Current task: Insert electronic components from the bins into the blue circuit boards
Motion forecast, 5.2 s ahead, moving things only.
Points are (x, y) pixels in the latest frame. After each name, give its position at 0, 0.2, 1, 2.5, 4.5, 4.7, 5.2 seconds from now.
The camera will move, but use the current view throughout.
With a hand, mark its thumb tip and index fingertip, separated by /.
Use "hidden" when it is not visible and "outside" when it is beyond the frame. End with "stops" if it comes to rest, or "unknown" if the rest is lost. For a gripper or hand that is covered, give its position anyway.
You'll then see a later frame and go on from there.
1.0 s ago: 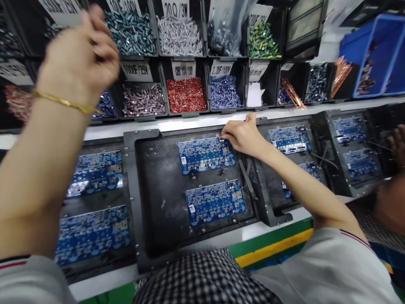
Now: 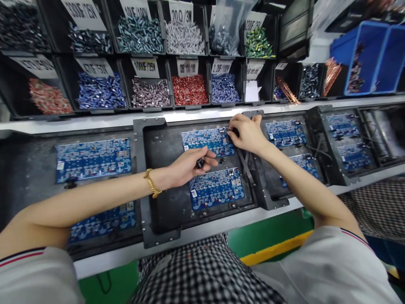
handful of black capacitors: (201, 163) (200, 163) (180, 183) (205, 197) (85, 218) hidden hidden
left hand: (209, 148)/(214, 157) (209, 149)/(216, 155) (186, 170)/(191, 171) (221, 187)/(224, 190) (94, 206)/(108, 192) (127, 190)/(138, 184) (182, 156)/(191, 161)
right hand: (231, 131)/(231, 133) (230, 133)/(229, 133) (191, 149)/(189, 152) (240, 174)/(240, 174) (267, 182)/(269, 184) (266, 170)/(265, 168) (183, 165)/(185, 164)

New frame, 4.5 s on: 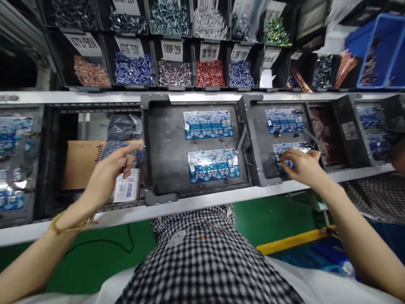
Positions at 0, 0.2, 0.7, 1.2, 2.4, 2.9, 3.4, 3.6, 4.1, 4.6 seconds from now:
left hand: (132, 159)/(141, 151) (162, 145)/(172, 141) (204, 127)/(213, 129) (198, 142)/(203, 147) unknown
right hand: (277, 161)/(279, 163) (278, 146)/(276, 147) (208, 130)/(208, 132) (200, 126)/(201, 128) (209, 156)/(209, 157) (206, 169)/(207, 170) (209, 163)/(213, 161) (249, 135)/(248, 115) (212, 108)/(212, 112) (206, 108)/(206, 112)

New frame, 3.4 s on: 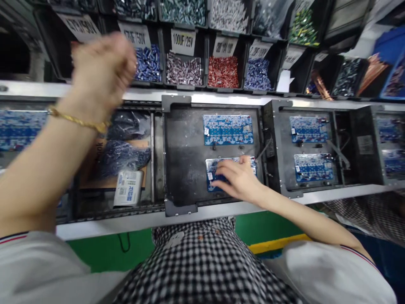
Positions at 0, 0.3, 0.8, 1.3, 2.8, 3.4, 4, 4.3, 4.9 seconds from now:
handful of blue capacitors: hidden hidden hidden hidden (134, 43) (194, 120) (200, 150) (206, 158) (208, 154)
right hand: (217, 175)/(221, 171) (262, 146)/(263, 124) (226, 116)/(226, 120) (217, 113)/(217, 117) (215, 158)/(217, 159) (221, 150)/(220, 153) (228, 130)/(228, 131) (222, 137)/(221, 139) (223, 135)/(219, 138)

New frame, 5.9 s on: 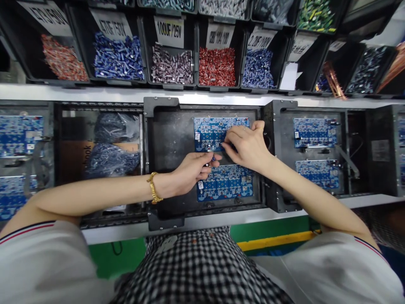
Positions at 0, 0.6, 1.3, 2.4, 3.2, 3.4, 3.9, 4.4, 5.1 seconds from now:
handful of blue capacitors: (207, 165) (211, 170) (214, 172) (204, 191) (208, 190) (208, 193) hidden hidden hidden
left hand: (214, 153)/(221, 159) (220, 158)/(229, 158) (223, 158)/(228, 169) (207, 182)/(211, 189) (216, 180)/(221, 190) (217, 177)/(219, 190) (229, 177)/(233, 176) (137, 32)/(137, 30) outside/(165, 8)
right hand: (224, 143)/(227, 143) (241, 141)/(238, 144) (234, 155)/(236, 155) (214, 195)/(219, 194) (234, 192)/(234, 193) (233, 193)/(234, 193) (226, 187)/(223, 186) (243, 171)/(243, 173) (248, 188)/(246, 190)

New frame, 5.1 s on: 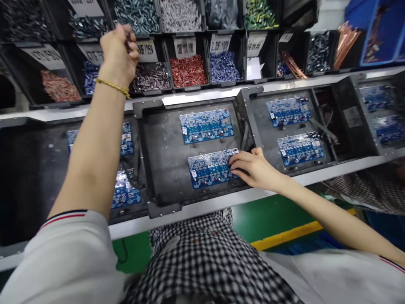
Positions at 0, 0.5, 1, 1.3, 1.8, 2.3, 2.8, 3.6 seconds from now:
handful of dark capacitors: (130, 44) (193, 123) (214, 171) (212, 174) (215, 166) (219, 167) (214, 155) (206, 136)
left hand: (120, 23)/(133, 33) (194, 113)/(199, 117) (225, 156)/(224, 168) (219, 166)/(227, 166) (221, 161)/(226, 164) (224, 156)/(228, 163) (229, 160)/(229, 169) (212, 126)/(219, 127)
right hand: (233, 169)/(233, 171) (235, 170)/(234, 172) (228, 170)/(228, 167) (235, 153)/(232, 155) (235, 149)/(230, 153) (229, 157)/(230, 158) (236, 149)/(234, 152) (223, 110)/(223, 113)

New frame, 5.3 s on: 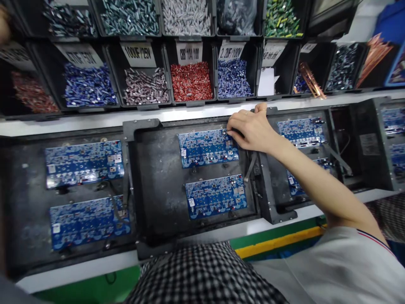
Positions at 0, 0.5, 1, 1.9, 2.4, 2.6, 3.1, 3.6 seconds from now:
small blue capacitor: hidden (228, 81) (215, 78) (228, 129) (227, 130) (226, 133) hidden hidden
right hand: (230, 131)/(228, 133) (225, 85)/(228, 90) (213, 81)/(210, 85) (233, 128)/(228, 132) (233, 128)/(227, 133) (230, 133)/(226, 136) (243, 175)/(239, 179) (241, 175)/(237, 181)

